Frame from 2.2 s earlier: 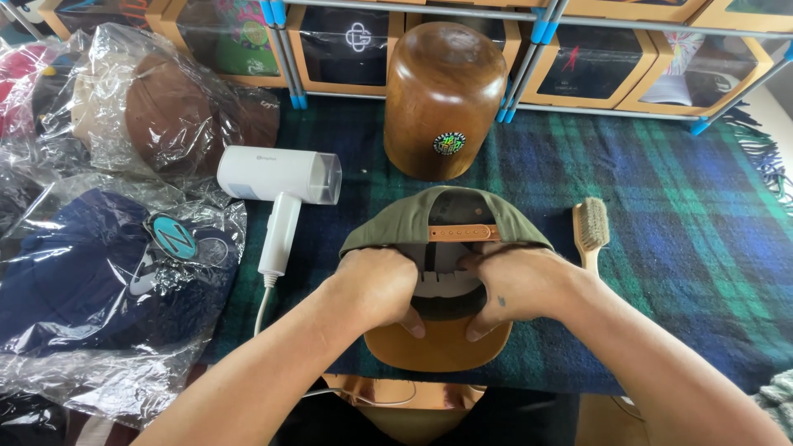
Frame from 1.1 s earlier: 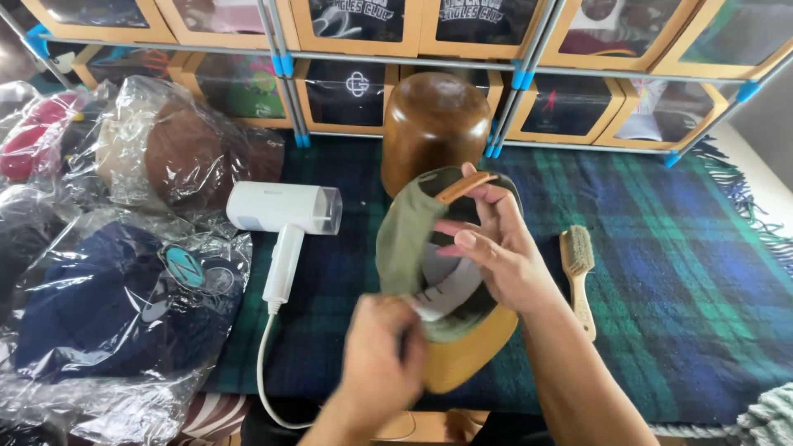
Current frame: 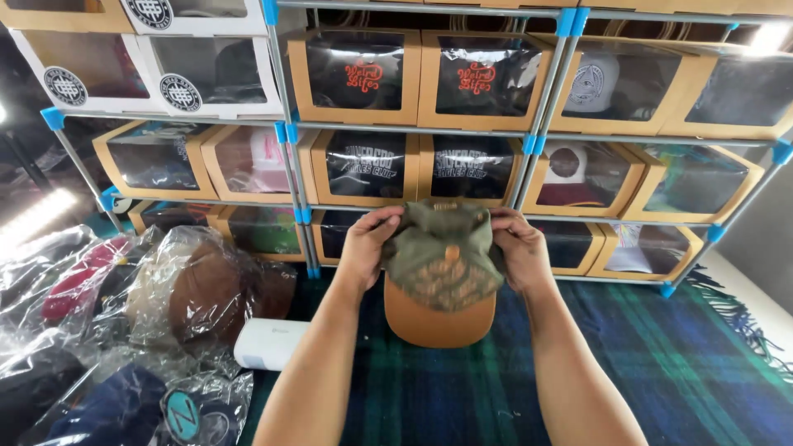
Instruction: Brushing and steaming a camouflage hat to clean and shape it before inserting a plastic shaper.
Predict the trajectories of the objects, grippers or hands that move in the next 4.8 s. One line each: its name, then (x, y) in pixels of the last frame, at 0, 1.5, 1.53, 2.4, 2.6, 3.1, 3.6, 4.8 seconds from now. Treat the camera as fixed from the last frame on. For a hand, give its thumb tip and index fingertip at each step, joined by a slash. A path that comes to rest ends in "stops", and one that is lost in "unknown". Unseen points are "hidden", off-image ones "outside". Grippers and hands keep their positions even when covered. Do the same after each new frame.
olive patterned cap with tan brim: (441, 270) (450, 388) (450, 394) (439, 417) (439, 417) (447, 413) (442, 406) (442, 419)
wooden bristle brush: outside outside outside outside outside outside outside (475, 373)
left hand: (403, 217)/(403, 210) (371, 337)/(378, 329) (369, 340)/(377, 331) (367, 432)/(360, 399) (375, 354)/(380, 317) (387, 345)/(388, 314) (376, 331)/(394, 328) (365, 368)/(381, 348)
right hand: (487, 231)/(484, 229) (498, 369)/(501, 355) (497, 368)/(501, 353) outside/(510, 417) (510, 365)/(505, 327) (495, 314)/(476, 328) (494, 323)/(486, 323) (503, 409)/(479, 375)

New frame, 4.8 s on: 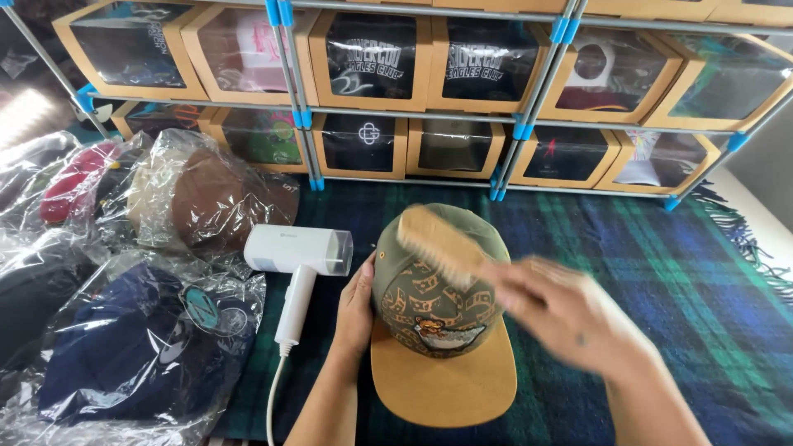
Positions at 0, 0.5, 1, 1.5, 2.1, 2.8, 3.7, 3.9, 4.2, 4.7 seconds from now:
wooden bristle brush: (477, 265) (529, 279) (538, 334) (558, 336) (548, 289) (541, 292) (570, 248) (576, 239) (466, 233) (452, 224)
left hand: (368, 265)/(383, 250) (368, 263)/(391, 250) (367, 258)/(392, 257) (367, 259)/(394, 253) (366, 261)/(395, 253) (369, 261)/(392, 259) (366, 261)/(399, 266) (357, 256)/(359, 240) (482, 273)/(456, 212) (448, 235)/(430, 227)
right hand: (503, 295)/(481, 268) (537, 294)/(529, 282) (545, 347)/(535, 334) (560, 366)/(568, 333) (555, 312)/(547, 286) (553, 317)/(539, 293) (520, 293)/(498, 285) (583, 271)/(584, 242) (468, 280)/(478, 246) (502, 238)/(487, 229)

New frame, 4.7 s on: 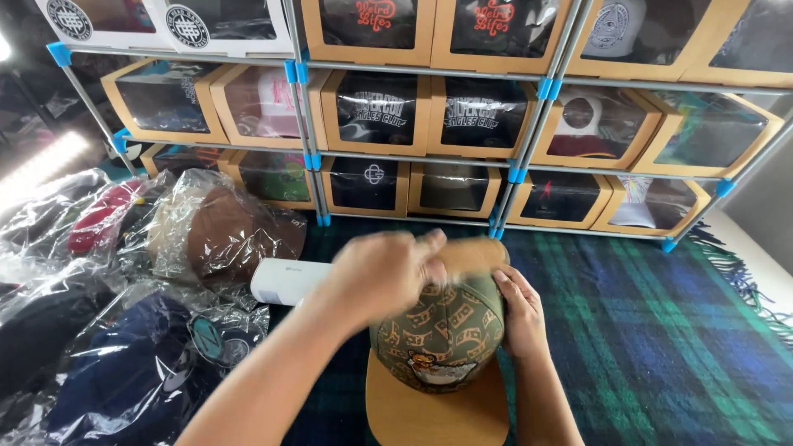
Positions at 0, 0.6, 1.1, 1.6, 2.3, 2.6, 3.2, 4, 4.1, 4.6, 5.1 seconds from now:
wooden bristle brush: (449, 260) (413, 223) (405, 236) (396, 250) (347, 318) (347, 355) (398, 290) (424, 287) (391, 249) (354, 329) (346, 333)
left hand: (445, 270)/(430, 262) (401, 233)/(401, 233) (419, 234)/(409, 242) (393, 249)/(389, 255) (341, 330)/(337, 305) (342, 368)/(339, 348) (371, 321)/(383, 302) (388, 309)/(419, 271) (371, 268)/(383, 245) (349, 344)/(348, 319) (340, 362)/(329, 318)
right hand: (500, 274)/(486, 265) (501, 269)/(481, 260) (495, 286)/(480, 281) (510, 274)/(487, 263) (493, 302)/(507, 271) (494, 302)/(506, 272) (495, 305)/(509, 275) (496, 293)/(503, 273) (503, 287)/(503, 274) (497, 297)/(506, 275) (492, 301)/(504, 274)

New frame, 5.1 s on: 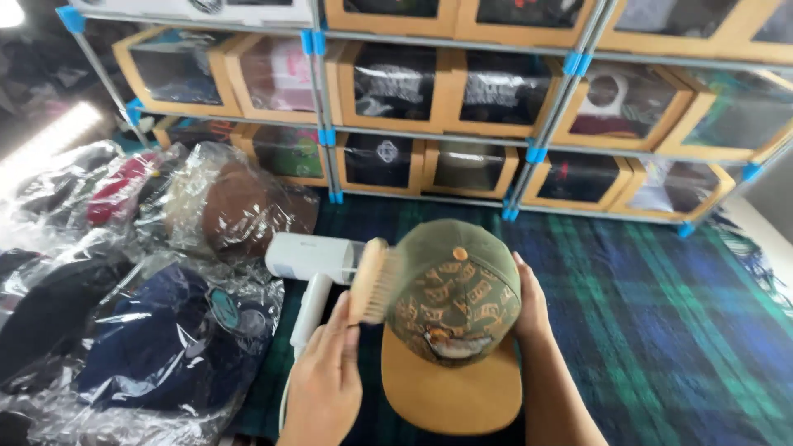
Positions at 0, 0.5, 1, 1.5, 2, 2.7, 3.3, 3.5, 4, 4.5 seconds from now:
wooden bristle brush: (362, 310) (462, 272) (387, 228) (402, 227) (453, 333) (600, 318) (514, 438) (608, 366) (601, 358) (552, 322)
left hand: (356, 337)/(345, 294) (415, 290)/(447, 252) (372, 231)/(376, 240) (410, 223)/(395, 236) (469, 358)/(444, 366) (416, 392)/(367, 360) (416, 396)/(419, 370) stops
right hand: (504, 281)/(515, 255) (521, 262)/(494, 265) (515, 259)/(502, 254) (515, 255)/(499, 262) (455, 398)/(461, 351) (603, 344)/(604, 337) outside/(525, 428) (622, 387)/(617, 369) (600, 380)/(601, 361) (566, 348)/(561, 331)

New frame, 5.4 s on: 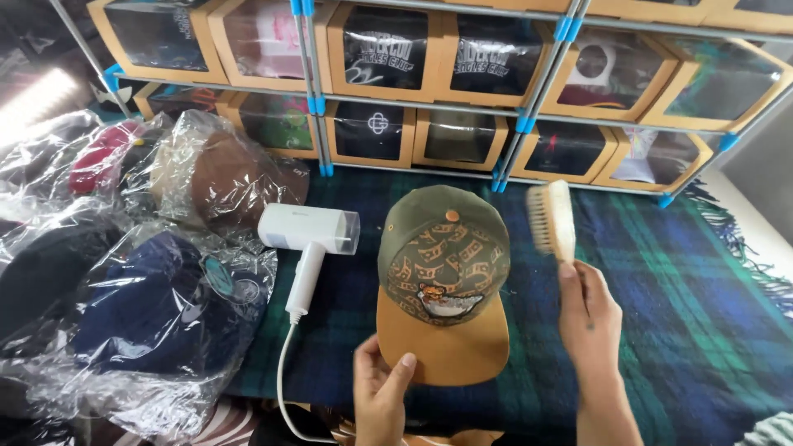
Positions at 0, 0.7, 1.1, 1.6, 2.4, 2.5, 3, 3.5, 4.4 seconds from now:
wooden bristle brush: (563, 251) (454, 293) (431, 352) (378, 316) (363, 236) (340, 256) (299, 302) (413, 362) (532, 339)
left hand: (407, 356)/(389, 336) (433, 307)/(429, 317) (422, 359)/(410, 354) (367, 329)/(363, 322) (357, 247)/(345, 262) (337, 261)/(324, 275) (292, 305)/(271, 333) (362, 390)/(372, 362) (391, 355)/(403, 352)
right hand: (569, 269)/(565, 269) (531, 292)/(525, 281) (493, 253)/(489, 228) (490, 243)/(479, 226) (497, 247)/(485, 229) (498, 245)/(485, 227) (493, 247)/(481, 227) (429, 406)/(426, 357) (540, 357)/(542, 339)

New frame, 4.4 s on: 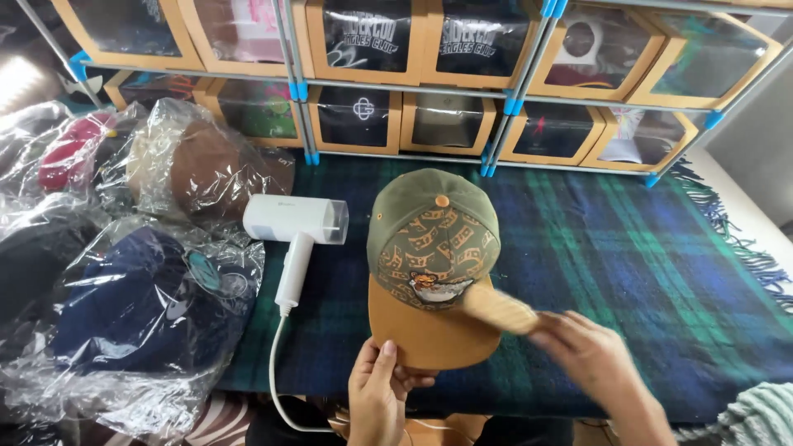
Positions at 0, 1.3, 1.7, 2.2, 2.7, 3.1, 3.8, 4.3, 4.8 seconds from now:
wooden bristle brush: (527, 321) hidden (551, 282) stops
white handheld garment steamer: (297, 228) (297, 228) (297, 228) (297, 228) (297, 221) (301, 128) (475, 105) (447, 108) (457, 109)
left hand: (387, 343)/(400, 339) (376, 202)/(389, 180) (376, 192)/(399, 187) (369, 200)/(395, 211) (304, 257)/(287, 239) (303, 176)/(282, 154) (446, 118)/(436, 106) (407, 123)/(403, 113) (415, 120)/(412, 113)
right hand: (535, 338)/(537, 321) (521, 241)/(523, 218) (492, 193)/(463, 207) (495, 190)/(459, 204) (499, 201)/(471, 214) (508, 172)/(464, 174) (490, 158)/(447, 162) (487, 171)/(440, 174) (477, 173)/(438, 184)

